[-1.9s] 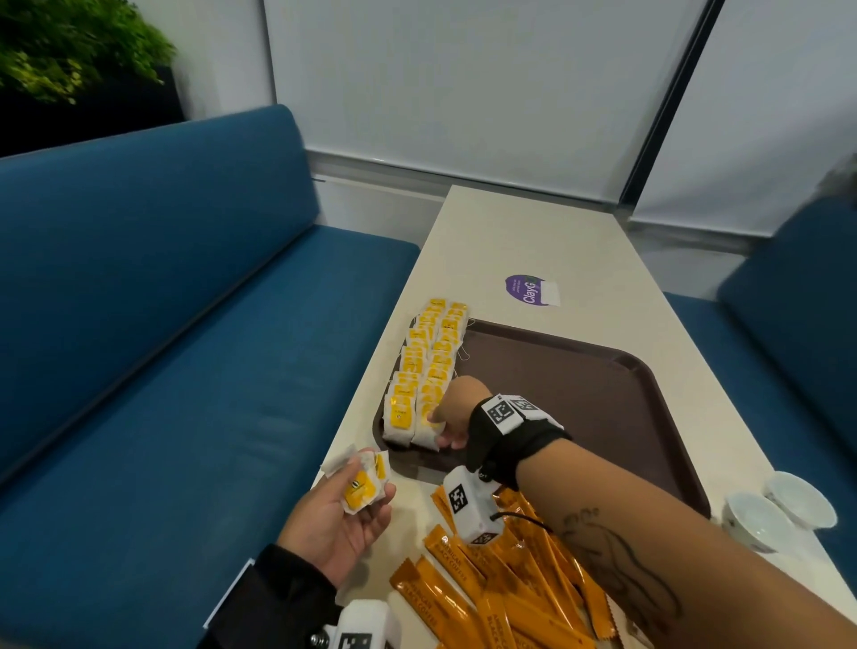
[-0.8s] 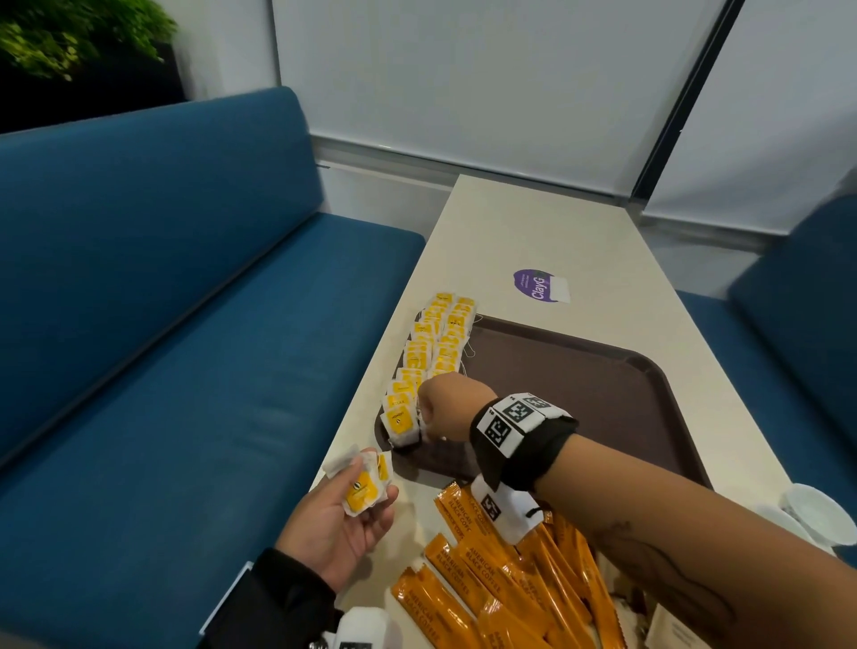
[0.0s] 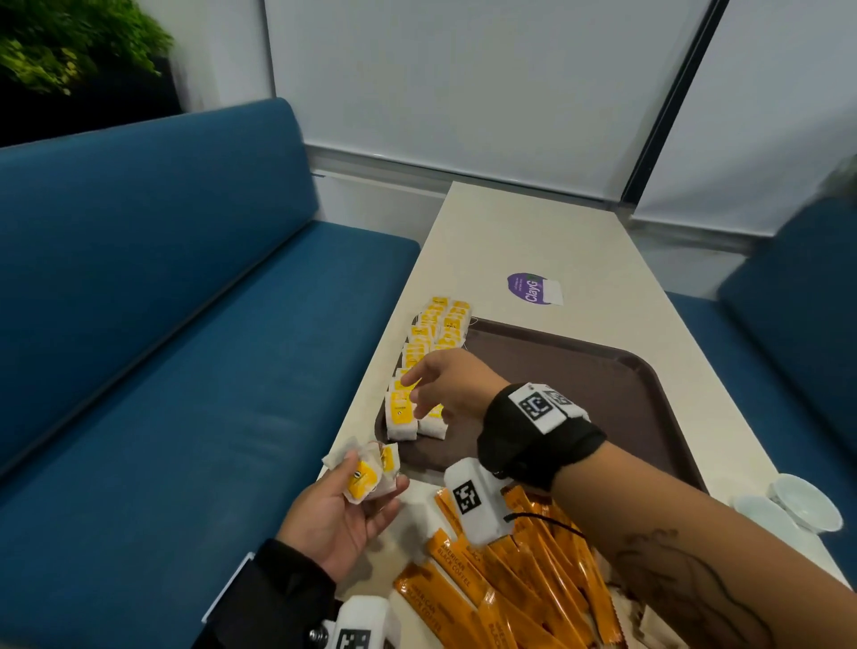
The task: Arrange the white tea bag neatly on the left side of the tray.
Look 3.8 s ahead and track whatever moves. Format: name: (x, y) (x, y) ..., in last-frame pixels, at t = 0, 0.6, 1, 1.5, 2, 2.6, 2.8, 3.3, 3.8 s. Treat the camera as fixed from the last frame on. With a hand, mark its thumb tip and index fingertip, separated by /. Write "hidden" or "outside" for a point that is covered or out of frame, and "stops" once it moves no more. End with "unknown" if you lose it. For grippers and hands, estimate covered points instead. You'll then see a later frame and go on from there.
white tea bag with yellow tag: (362, 479) (382, 478) (369, 472) (373, 483) (384, 470) (381, 479) (394, 483) (365, 478) (374, 466)
white tea bag with yellow tag: hidden hidden hidden hidden (408, 464) (423, 451) (430, 454) (431, 423) (406, 425)
white tea bag with yellow tag: (388, 459) (411, 465) (443, 415) (434, 420) (438, 419) (438, 419) (438, 419) hidden hidden
left hand: (359, 446)/(389, 443) (374, 445)/(416, 442) (363, 442)/(399, 441) (370, 453)/(404, 451) (373, 443)/(417, 438) (370, 447)/(407, 436) (389, 454)/(423, 452) (370, 451)/(394, 445) (368, 473)/(365, 458)
right hand: (415, 395)/(405, 387) (416, 467)/(419, 458) (450, 417)/(448, 418) (437, 423)/(443, 423) (412, 464)/(420, 458) (418, 469)/(429, 453) (421, 480)/(430, 463) (436, 424)/(437, 427) (412, 433)/(422, 420)

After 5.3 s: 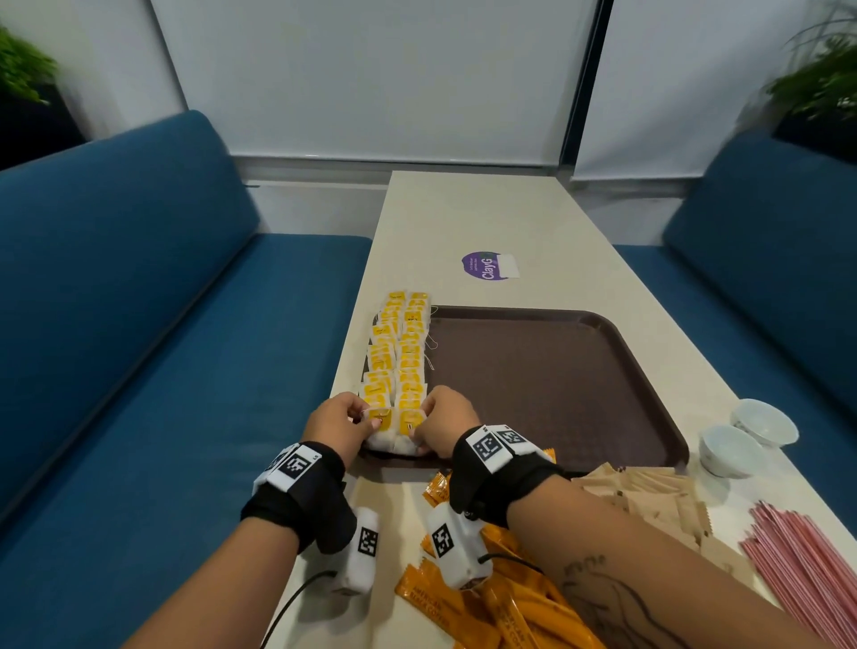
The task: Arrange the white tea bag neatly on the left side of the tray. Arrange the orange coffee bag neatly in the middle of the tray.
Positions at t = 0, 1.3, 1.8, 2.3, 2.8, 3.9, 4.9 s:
bunch of orange coffee sticks: (502, 599) (502, 599) (502, 599) (502, 599) (502, 599) (519, 566) (506, 567)
left hand: (375, 420)/(370, 416) (361, 397)/(360, 353) (360, 368)/(355, 334) (365, 383)/(368, 361) (366, 501)/(367, 460) (495, 588)/(508, 534) (456, 645)/(525, 506)
right hand: (406, 438)/(417, 416) (407, 355)/(440, 344) (416, 305)/(436, 325) (400, 272)/(419, 292) (485, 367)/(475, 340) (541, 598)/(540, 566) outside/(532, 546)

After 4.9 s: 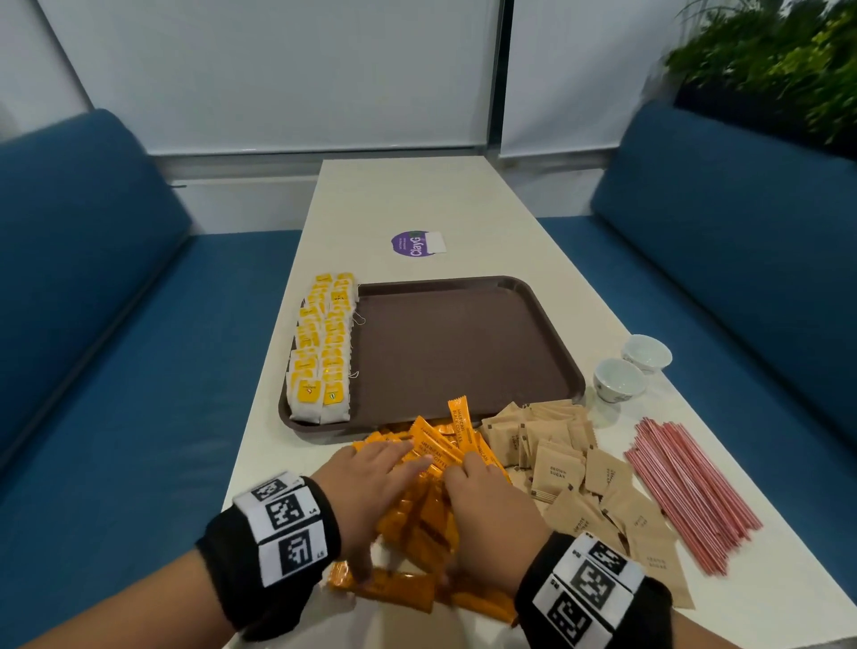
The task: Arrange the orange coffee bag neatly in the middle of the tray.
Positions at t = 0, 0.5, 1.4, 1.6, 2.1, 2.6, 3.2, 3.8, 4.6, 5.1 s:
bunch of orange coffee sticks: (426, 502) (430, 496) (450, 482) (447, 475) (444, 415) (433, 387) (422, 403) (390, 407) (329, 489) (339, 503)
orange coffee stick: hidden hidden hidden hidden hidden hidden hidden hidden (366, 617) (367, 563)
left hand: (377, 569)/(436, 445) (412, 537)/(443, 451) (430, 494)/(455, 453) (437, 482)/(458, 439) (438, 421)/(448, 395) (436, 391)/(430, 334) (405, 333)/(413, 361) (395, 370)/(404, 374) (332, 502)/(316, 487) (345, 532)/(315, 490)
right hand: (437, 563)/(444, 479) (431, 533)/(439, 474) (448, 495)/(446, 468) (443, 475)/(444, 454) (442, 414)/(443, 397) (437, 371)/(439, 329) (404, 382)/(409, 380) (411, 396)/(416, 355) (384, 596)/(364, 571) (396, 537)/(390, 531)

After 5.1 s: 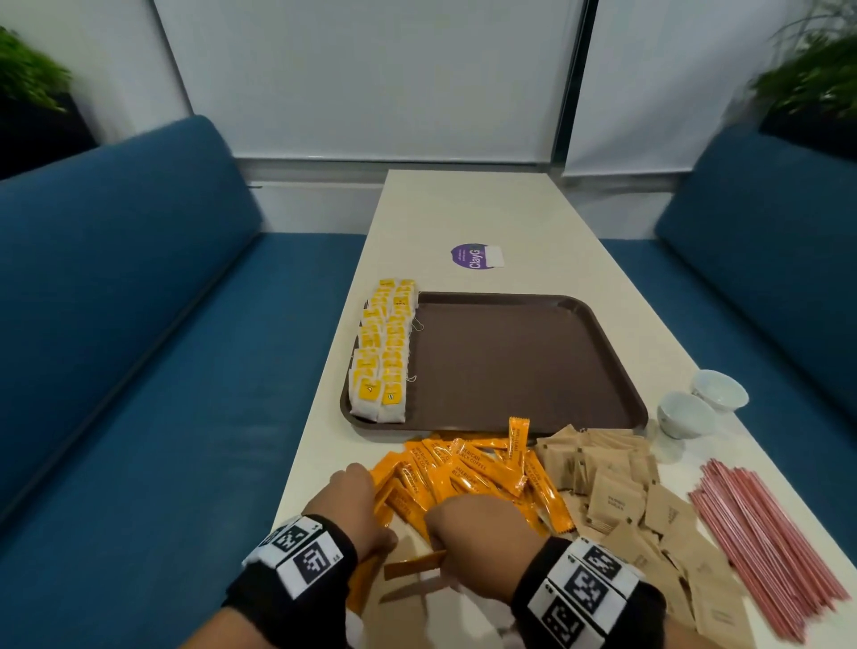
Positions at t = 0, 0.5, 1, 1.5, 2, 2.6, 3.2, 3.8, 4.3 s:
bunch of orange coffee sticks: (379, 502) (379, 488) (390, 445) (387, 394) (384, 379) (382, 379) (383, 384) (379, 371) (400, 351)
orange coffee stick: (418, 563) (450, 443) (477, 401) (472, 326) (452, 295) (443, 302) (443, 304) (457, 281) (433, 351)
left hand: (396, 530)/(370, 485) (388, 501)/(377, 486) (404, 454)/(404, 442) (403, 366)/(409, 361) (401, 357)/(409, 353) (399, 368)/(408, 364) (401, 371)/(410, 368) (400, 344)/(404, 347) (422, 330)/(417, 324)
right hand: (448, 542)/(441, 536) (451, 467)/(456, 449) (477, 417)/(479, 416) (483, 328)/(486, 321) (473, 293)/(468, 293) (464, 301)/(459, 299) (464, 304)/(472, 302) (472, 266)/(471, 265) (417, 326)/(420, 311)

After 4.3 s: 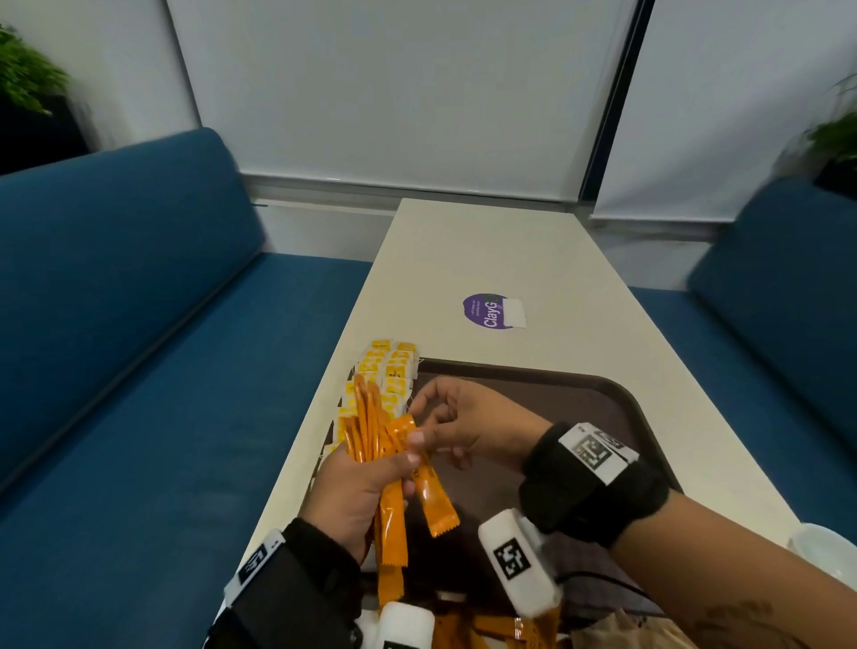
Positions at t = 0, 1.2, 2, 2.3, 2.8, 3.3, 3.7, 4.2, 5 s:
bunch of orange coffee sticks: (380, 475) (374, 515) (369, 515) (373, 516) (395, 526) (381, 518) stops
orange coffee stick: (427, 482) (396, 532) (394, 538) (402, 530) (428, 539) (414, 531) stops
left hand: (414, 444)/(408, 433) (390, 477)/(410, 467) (389, 477)/(406, 471) (396, 477)/(413, 471) (418, 496)/(434, 484) (403, 489)/(418, 477) (405, 490)/(421, 476) (407, 492)/(421, 479) (404, 487)/(418, 490)
right hand: (408, 440)/(414, 416) (469, 366)/(466, 364) (475, 360)/(472, 359) (475, 363)/(475, 354) (479, 384)/(472, 376) (471, 378)/(475, 373) (470, 361)/(470, 362) (466, 361)/(469, 359) (451, 387)/(460, 382)

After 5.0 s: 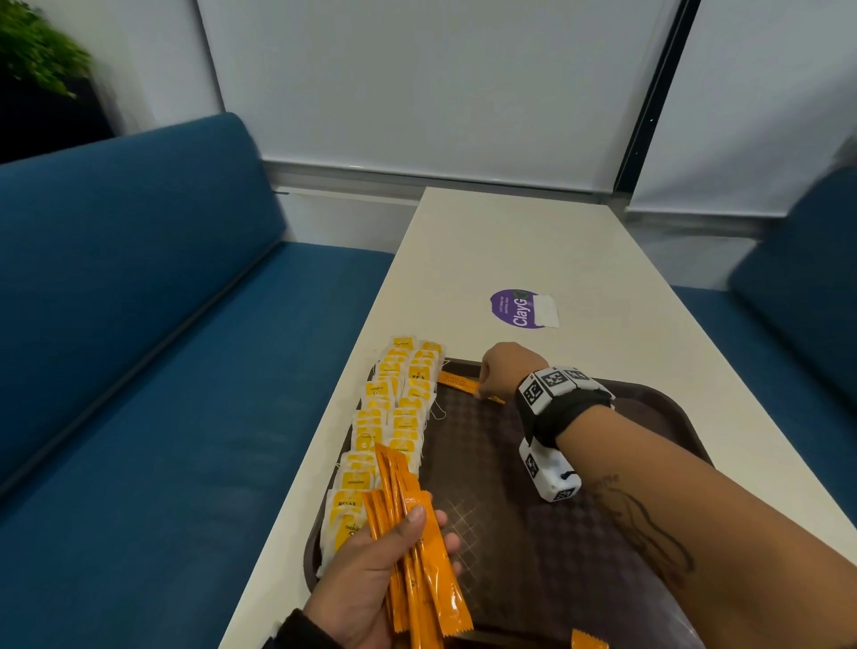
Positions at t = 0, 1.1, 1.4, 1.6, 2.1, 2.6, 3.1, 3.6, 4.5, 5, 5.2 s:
bunch of orange coffee sticks: (404, 542) (407, 539) (409, 540) (408, 540) (403, 524) (411, 530) (376, 507) (402, 511) (363, 522) (355, 523) (355, 519)
orange coffee stick: (441, 566) (443, 568) (445, 567) (446, 567) (446, 524) (476, 466) (440, 469) (445, 415) (478, 382) (466, 362) (465, 360)
left hand: (430, 509)/(445, 512) (434, 508)/(449, 508) (438, 514)/(453, 506) (439, 513)/(451, 508) (422, 477)/(434, 466) (424, 466)/(446, 462) (411, 461)/(402, 443) (437, 480)/(432, 457) (401, 493)/(396, 479) (393, 496)/(388, 485) (392, 495)/(387, 482)
right hand: (478, 391)/(488, 385) (490, 359)/(488, 358) (489, 365)/(487, 360) (489, 369)/(489, 364) (414, 469)/(444, 469) (440, 480)/(452, 466) (453, 483)/(446, 471) (415, 450)/(408, 449) (490, 404)/(495, 385) (481, 374)/(486, 362) (477, 371)/(483, 357)

